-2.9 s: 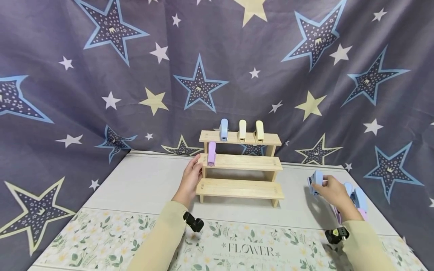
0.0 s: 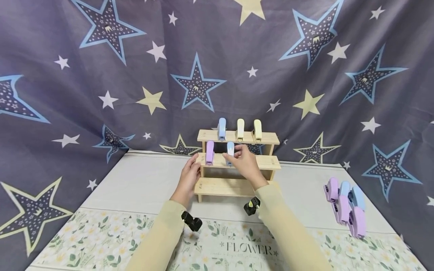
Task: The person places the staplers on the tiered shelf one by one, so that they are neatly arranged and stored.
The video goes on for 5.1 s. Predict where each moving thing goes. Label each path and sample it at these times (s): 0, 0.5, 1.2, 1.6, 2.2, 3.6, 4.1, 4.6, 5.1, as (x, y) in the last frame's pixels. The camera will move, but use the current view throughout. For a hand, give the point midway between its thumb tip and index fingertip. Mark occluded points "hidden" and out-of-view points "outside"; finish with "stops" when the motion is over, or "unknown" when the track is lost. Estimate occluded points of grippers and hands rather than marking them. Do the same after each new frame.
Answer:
purple stapler: (357, 222) (357, 222) (357, 222) (357, 222) (357, 223) (362, 221) (349, 199) (310, 181) (273, 165)
right hand: (225, 151) (239, 158) (288, 170) (339, 190) (355, 216) (359, 214) (345, 194) (304, 177) (270, 162)

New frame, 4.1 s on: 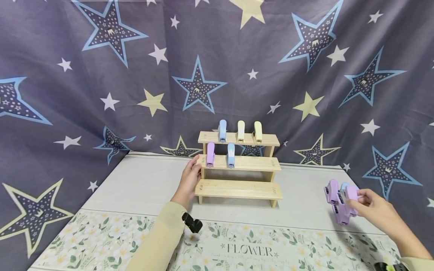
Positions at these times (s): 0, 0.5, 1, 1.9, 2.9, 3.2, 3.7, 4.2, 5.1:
purple stapler: (349, 200) (310, 182) (273, 167) (251, 156) stops
right hand: (345, 195) (304, 178) (270, 164) (247, 154) (247, 153) (251, 155) (273, 161) (304, 173) (342, 199)

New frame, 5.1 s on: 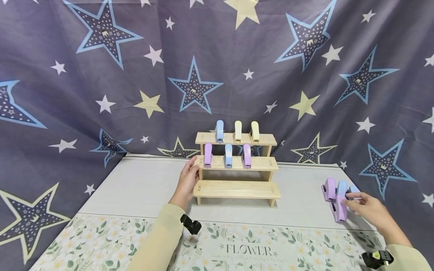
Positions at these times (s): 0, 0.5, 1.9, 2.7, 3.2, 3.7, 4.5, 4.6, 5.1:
purple stapler: (340, 209) (340, 208) (333, 200) (296, 172) (274, 159) (266, 158) stops
right hand: (339, 197) (337, 204) (328, 197) (291, 171) (271, 158) (262, 157) (262, 154) (263, 154) (278, 162)

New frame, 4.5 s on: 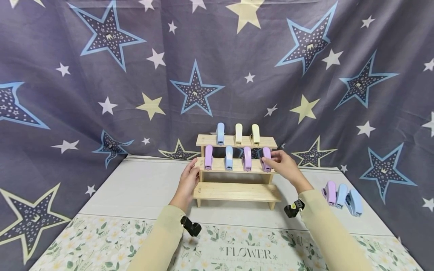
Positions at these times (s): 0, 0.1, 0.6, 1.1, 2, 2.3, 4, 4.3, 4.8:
blue stapler: (355, 202) (355, 202) (355, 202) (355, 202) (355, 202) (355, 202) hidden hidden (350, 186)
right hand: (262, 156) (264, 157) (278, 165) (312, 174) (357, 189) (355, 194) unknown

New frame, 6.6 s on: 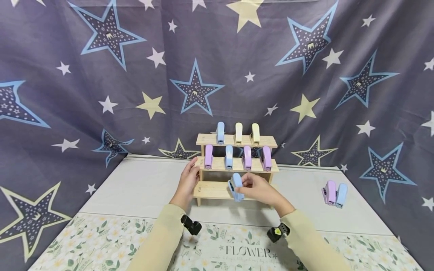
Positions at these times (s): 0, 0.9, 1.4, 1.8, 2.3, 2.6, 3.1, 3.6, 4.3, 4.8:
blue stapler: (237, 187) (219, 184) stops
right hand: (234, 186) (214, 183) (214, 180) (221, 183) (241, 185) (258, 185) (301, 183) (336, 187) (339, 192) (337, 192)

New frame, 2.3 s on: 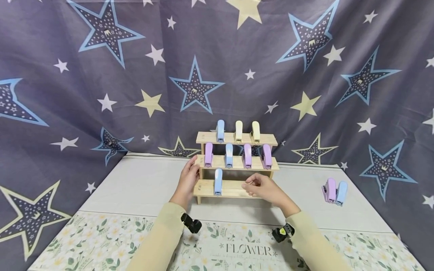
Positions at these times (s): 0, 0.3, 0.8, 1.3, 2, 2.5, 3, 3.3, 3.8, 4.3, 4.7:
blue stapler: (342, 193) (342, 193) (342, 193) (342, 193) (342, 192) (342, 192) (344, 194) (345, 192) (343, 185) (316, 180) (290, 183)
right hand: (241, 184) (258, 183) (301, 181) (336, 185) (339, 190) (338, 191) (341, 191) (344, 189) (339, 182) (312, 178) (287, 181)

